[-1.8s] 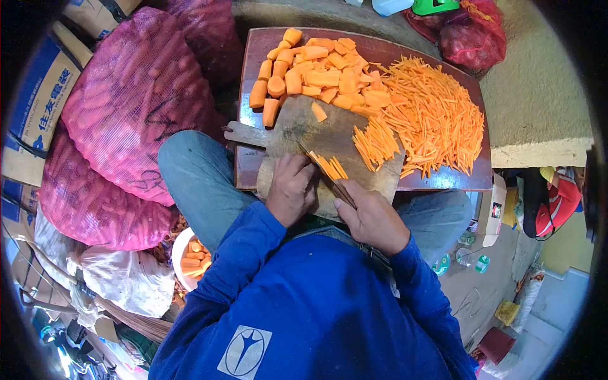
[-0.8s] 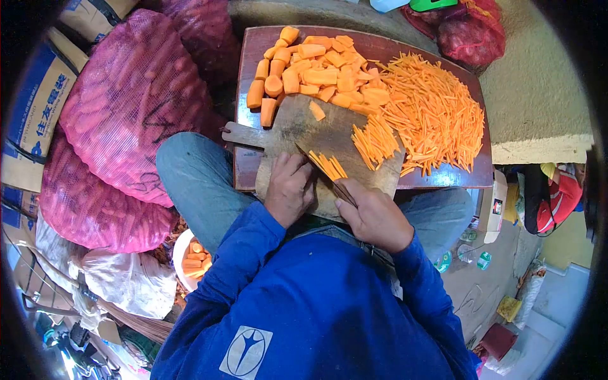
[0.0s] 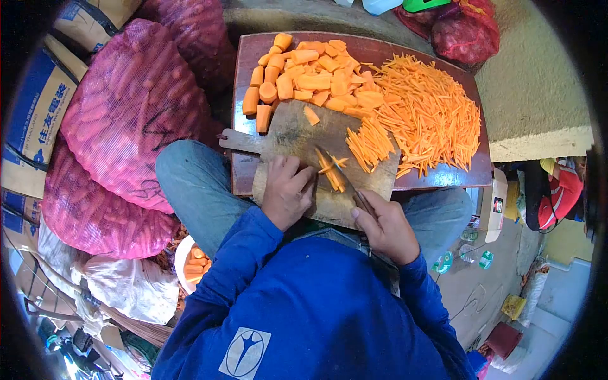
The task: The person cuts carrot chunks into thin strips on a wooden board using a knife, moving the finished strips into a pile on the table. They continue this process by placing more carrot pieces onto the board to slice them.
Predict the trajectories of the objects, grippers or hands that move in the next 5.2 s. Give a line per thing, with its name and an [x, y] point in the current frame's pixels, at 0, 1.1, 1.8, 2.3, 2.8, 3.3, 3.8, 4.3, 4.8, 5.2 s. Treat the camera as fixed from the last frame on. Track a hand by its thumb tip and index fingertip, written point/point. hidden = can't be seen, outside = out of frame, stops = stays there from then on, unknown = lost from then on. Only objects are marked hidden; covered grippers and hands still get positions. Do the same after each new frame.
kitchen knife: [346, 180] [371, 167] [356, 183] [353, 179] [352, 182] [358, 179] [341, 182] [333, 181] [321, 173] [318, 176]
small bunch of carrot strips: [332, 171] [356, 149] [361, 155] hidden hidden hidden hidden hidden hidden hidden
carrot slab: [370, 99] [370, 99] [370, 99] [374, 95] [357, 86] [326, 166] [322, 175] stops
left hand: [310, 180]/[311, 171] [310, 178]/[311, 172] [312, 173]/[312, 166] [373, 105]/[375, 96] [371, 91]/[369, 83] [327, 180]/[330, 161] [312, 195]/[323, 175] stops
right hand: [355, 213]/[355, 197] [378, 200]/[380, 186] [364, 212]/[367, 198] [362, 213]/[369, 201] [363, 214]/[366, 199] [365, 207]/[364, 192] [349, 208]/[353, 199] [345, 212]/[350, 197] [335, 205]/[340, 191] [331, 207]/[334, 188]

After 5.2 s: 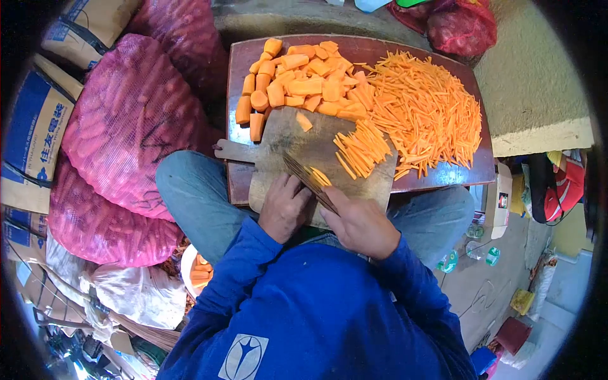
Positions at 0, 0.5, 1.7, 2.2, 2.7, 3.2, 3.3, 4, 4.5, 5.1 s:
kitchen knife: [311, 183] [321, 197] [314, 193] [306, 189] [330, 183] [358, 171] [364, 168] [357, 186] [355, 186] [349, 192]
carrot slab: [319, 178] [318, 183] [317, 181] [315, 180] [313, 181] [353, 152] [359, 148] hidden hidden hidden
carrot slab: hidden hidden hidden hidden hidden hidden hidden [361, 95] [346, 96] [322, 187]
left hand: [307, 200]/[313, 185] [306, 200]/[312, 183] [302, 200]/[307, 186] [303, 198]/[308, 184] [301, 193]/[302, 187] [301, 191]/[301, 188] [303, 189]/[303, 187] [350, 101]/[362, 95] [344, 108]/[359, 106] [300, 198]/[315, 177]
right hand: [325, 215]/[328, 195] [332, 225]/[332, 203] [328, 221]/[327, 203] [318, 218]/[322, 200] [338, 214]/[338, 197] [365, 199]/[366, 187] [373, 199]/[375, 186] [366, 213]/[368, 197] [364, 215]/[366, 198] [358, 221]/[360, 209]

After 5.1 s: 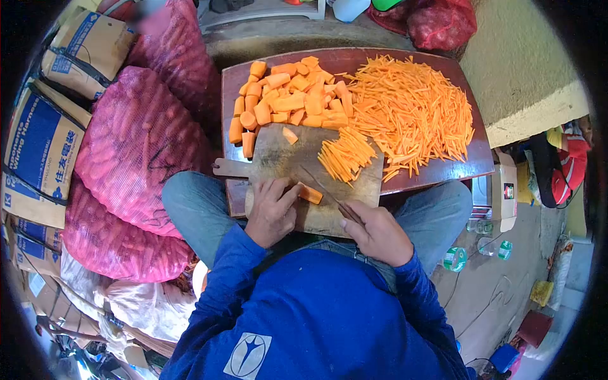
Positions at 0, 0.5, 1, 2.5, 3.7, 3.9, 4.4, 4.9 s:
kitchen knife: [332, 196] [322, 206] [310, 196] [304, 199] [298, 193] [311, 193] [346, 180] [355, 191]
carrot slab: [309, 194] [309, 191] [309, 191] [300, 188] [297, 184] [299, 190] [338, 162] hidden
left hand: [290, 206]/[301, 186] [296, 213]/[304, 194] [299, 210]/[303, 194] [295, 207]/[296, 193] [293, 204]/[292, 193] [288, 197]/[286, 191] [290, 194]/[289, 191] [344, 176]/[349, 141]
right hand: [342, 222]/[345, 211] [332, 234]/[337, 219] [325, 227]/[327, 209] [316, 227]/[321, 211] [307, 216]/[311, 201] [321, 221]/[323, 205] [357, 205]/[358, 189] [358, 217]/[363, 195]

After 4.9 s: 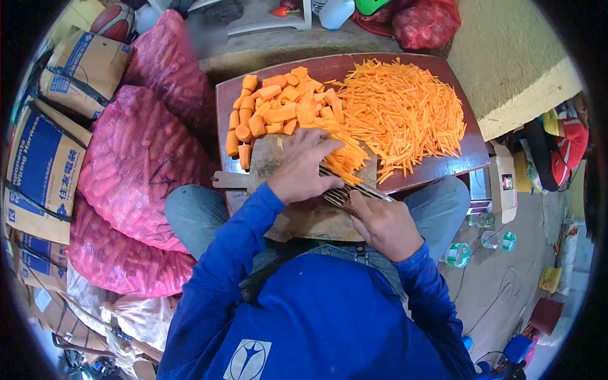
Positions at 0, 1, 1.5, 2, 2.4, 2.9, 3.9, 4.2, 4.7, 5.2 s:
kitchen knife: [350, 194] [334, 205] [338, 204] [347, 208] [320, 203] [308, 204] [299, 205] [292, 203] [286, 201] [298, 194]
carrot slab: hidden [339, 113] [320, 152] [297, 199] [295, 194] [298, 194] [296, 196] [294, 192] stops
left hand: [337, 180]/[340, 146] [336, 113]/[341, 102] [319, 107]/[324, 105] [287, 210]/[298, 196] [288, 216]/[293, 197] [296, 213]/[302, 196] [292, 212]/[293, 197] [290, 212]/[290, 198] [289, 214]/[289, 200] [287, 209]/[285, 200]
right hand: [354, 219]/[357, 197] [346, 237]/[348, 212] [349, 237]/[352, 212] [355, 231]/[355, 218] [333, 228]/[333, 211] [321, 230]/[322, 213] [312, 228]/[315, 212] [308, 226]/[305, 206] [299, 221]/[302, 206] [308, 214]/[306, 198]

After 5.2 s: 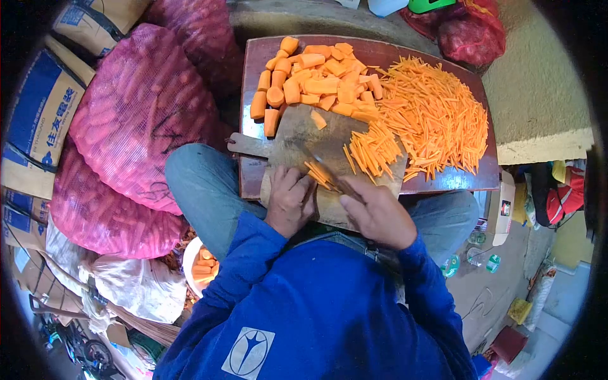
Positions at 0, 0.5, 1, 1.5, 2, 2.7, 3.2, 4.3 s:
kitchen knife: [333, 178] [326, 188] [350, 175] [358, 189] [373, 192] [357, 194] [369, 201] [331, 181]
carrot slab: [319, 175] [319, 175] [347, 162] [347, 165] [345, 163] stops
carrot slab: hidden hidden hidden hidden hidden [364, 75] hidden [327, 177]
left hand: [311, 189]/[312, 180] [309, 189]/[311, 180] [312, 188]/[312, 183] [332, 173]/[331, 167] [367, 174]/[372, 145] [360, 84]/[367, 77] [335, 125]/[337, 124] [319, 195]/[324, 179]
right hand: [342, 202]/[340, 183] [338, 215]/[337, 194] [357, 199]/[359, 182] [362, 216]/[365, 191] [369, 221]/[369, 196] [361, 228]/[367, 204] [375, 231]/[380, 211] [342, 210]/[346, 195]

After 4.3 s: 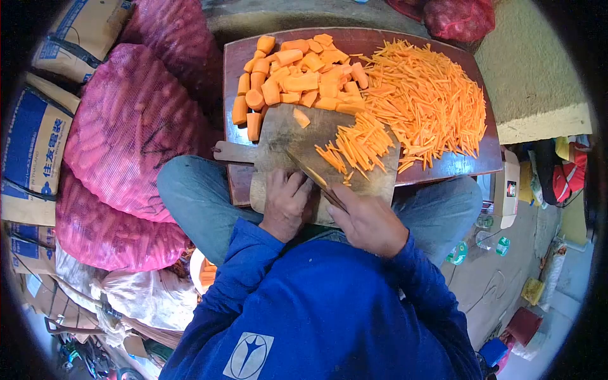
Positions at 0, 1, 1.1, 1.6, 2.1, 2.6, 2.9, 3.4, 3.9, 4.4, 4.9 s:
kitchen knife: [317, 181] [316, 191] [309, 183] [321, 173] [354, 171] [357, 179] [363, 185] [347, 172] [331, 182] [331, 201] [310, 190]
carrot slab: [314, 177] [315, 180] [311, 176] [314, 178] [346, 155] [337, 159] [339, 159] [342, 153] hidden hidden hidden
small carrot wedge: [301, 118] [301, 118] [301, 118] [301, 118] [301, 118] [299, 122] [298, 124] [295, 128] [300, 150] [305, 175] [307, 180]
left hand: [308, 196]/[312, 179] [305, 196]/[307, 180] [306, 196]/[307, 180] [304, 189]/[303, 181] [296, 183]/[295, 182] [302, 126]/[306, 110] [300, 136]/[306, 124] [288, 143]/[295, 126] [311, 190]/[313, 180] [301, 196]/[308, 178] [300, 192]/[299, 178]
right hand: [331, 211]/[334, 194] [328, 217]/[331, 199] [323, 210]/[326, 193] [334, 197]/[332, 176] [361, 200]/[362, 184] [366, 208]/[367, 190] [371, 216]/[370, 198] [352, 196]/[352, 183] [343, 210]/[340, 198] [342, 231]/[344, 213] [323, 219]/[329, 202]

